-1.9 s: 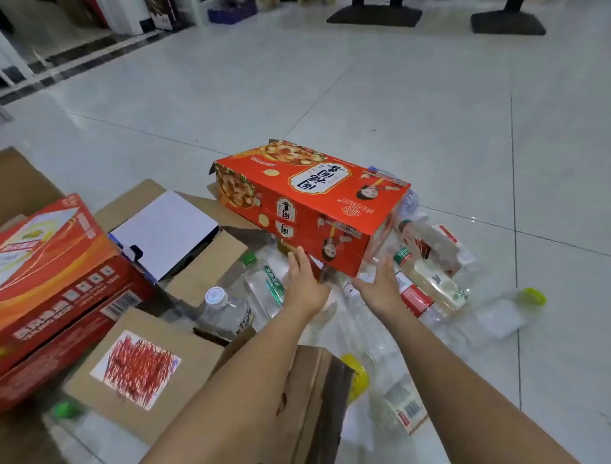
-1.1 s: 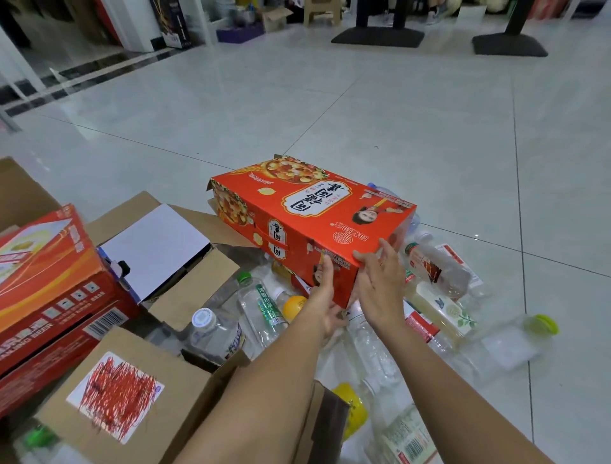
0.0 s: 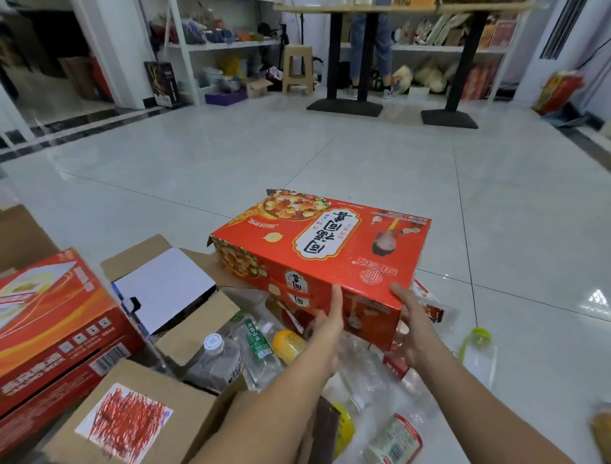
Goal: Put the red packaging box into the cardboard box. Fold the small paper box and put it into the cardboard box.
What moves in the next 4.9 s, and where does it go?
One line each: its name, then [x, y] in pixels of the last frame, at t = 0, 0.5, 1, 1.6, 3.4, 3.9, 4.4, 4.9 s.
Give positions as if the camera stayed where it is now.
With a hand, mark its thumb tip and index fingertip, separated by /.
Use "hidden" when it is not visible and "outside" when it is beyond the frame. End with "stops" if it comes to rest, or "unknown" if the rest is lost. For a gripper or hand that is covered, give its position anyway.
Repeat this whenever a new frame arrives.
red food gift box: [320, 258] [348, 273] [333, 268] [321, 274] hidden hidden hidden hidden
left hand: [336, 275]/[328, 304] [217, 254]/[209, 257] [219, 259]/[231, 274] [219, 260]/[231, 268] unknown
right hand: [388, 288]/[389, 287] [462, 301]/[448, 314] [459, 301]/[444, 311] [445, 301]/[428, 307] unknown

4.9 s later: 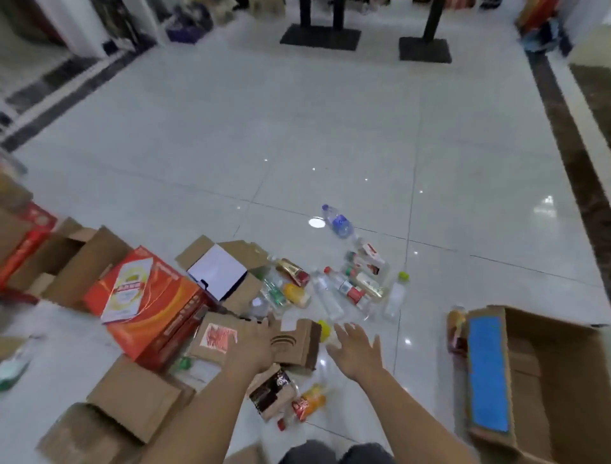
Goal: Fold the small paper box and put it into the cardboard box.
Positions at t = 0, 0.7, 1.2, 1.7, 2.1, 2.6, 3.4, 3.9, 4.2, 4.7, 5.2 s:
small brown box with red scribbled label: [218, 340] [218, 340] [219, 343] [209, 353] [223, 345] [228, 356] [234, 333] [265, 350] [328, 334] outside outside
small brown box with dark tape and arc logo: [294, 344] [294, 344] [291, 352] [291, 347] [282, 333] [281, 339] [288, 330] [303, 342] [410, 369] hidden hidden
left hand: [270, 345]/[264, 314] [258, 363]/[231, 340] [230, 377]/[223, 343] [254, 361]/[253, 346] [250, 345]/[251, 330] [262, 370]/[270, 361] [261, 358]/[260, 357] [277, 364]/[276, 355] [354, 359]/[354, 359] unknown
right hand: [328, 341]/[334, 321] [285, 326]/[293, 306] [293, 333]/[308, 324] [293, 322]/[306, 321] [293, 311]/[303, 316] [288, 325]/[287, 325] [289, 298]/[290, 309] [302, 302]/[308, 322] [431, 300]/[418, 332] unknown

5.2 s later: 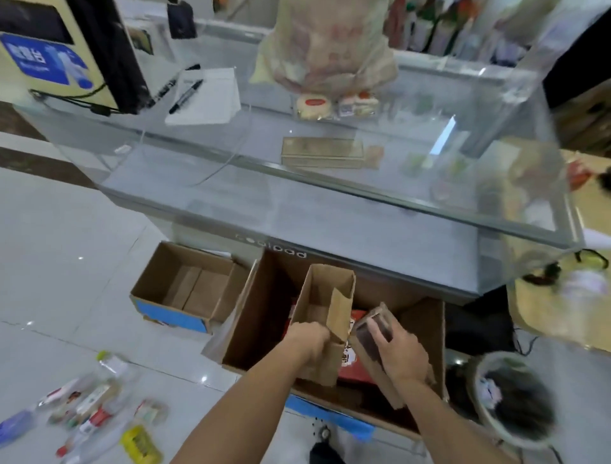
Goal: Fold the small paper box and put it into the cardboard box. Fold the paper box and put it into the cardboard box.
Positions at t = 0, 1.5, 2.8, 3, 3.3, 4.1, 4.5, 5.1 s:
left hand: [314, 350]/[319, 339] outside outside outside outside outside outside outside
right hand: [372, 319]/[379, 325] outside outside outside outside outside outside outside

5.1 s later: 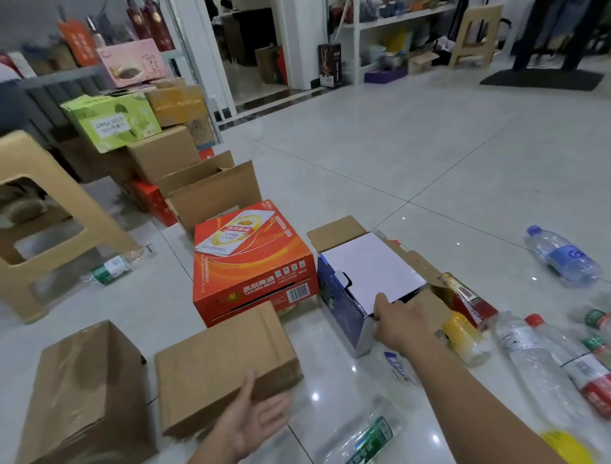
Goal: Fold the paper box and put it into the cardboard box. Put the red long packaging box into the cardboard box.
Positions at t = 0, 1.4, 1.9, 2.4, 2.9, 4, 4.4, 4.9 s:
blue and white box with open flaps: [370, 282] [388, 274] outside hidden hidden hidden hidden hidden
plain brown open-ended box: [227, 368] [312, 335] [353, 206] hidden hidden hidden hidden hidden
left hand: [255, 369]/[269, 388] [357, 343]/[358, 308] [483, 148]/[444, 189] unknown
right hand: [384, 323]/[381, 310] [399, 319]/[387, 320] [574, 219]/[547, 234] unknown

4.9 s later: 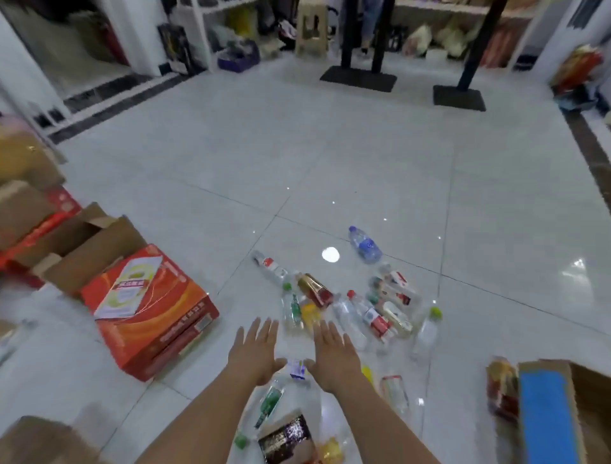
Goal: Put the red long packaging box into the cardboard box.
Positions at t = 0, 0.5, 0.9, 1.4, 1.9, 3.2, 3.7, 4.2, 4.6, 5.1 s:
red Yanjing beer carton: [148, 308] [148, 308] [148, 308] [158, 308] [164, 305] [197, 351] [208, 348] [232, 296] outside hidden
left hand: [285, 352]/[274, 314] [200, 380]/[174, 363] [157, 373]/[110, 383] [109, 370]/[105, 382] [140, 346]/[135, 347] [159, 374]/[163, 375] [157, 357]/[149, 370] [212, 284]/[222, 303] [466, 161]/[443, 265] unknown
right hand: [306, 354]/[317, 318] [213, 364]/[214, 336] [191, 364]/[185, 338] [192, 351]/[190, 320] [192, 335]/[209, 305] [229, 313]/[231, 334] [250, 321]/[238, 345] [266, 298]/[263, 312] outside/[569, 296] unknown

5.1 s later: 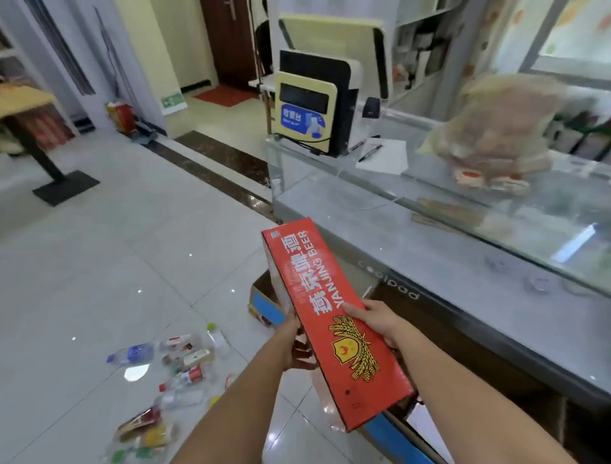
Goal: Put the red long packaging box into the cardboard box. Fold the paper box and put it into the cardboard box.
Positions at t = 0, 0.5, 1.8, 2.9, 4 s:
red Yanjing beer carton: [332, 320] [494, 324] [467, 326] [476, 333] hidden
left hand: [304, 301]/[315, 333] [419, 269]/[441, 298] [417, 313]/[405, 326] [346, 329]/[339, 299] outside
right hand: [340, 309]/[340, 308] [480, 319]/[475, 319] [476, 347]/[466, 339] [376, 318]/[363, 293] outside

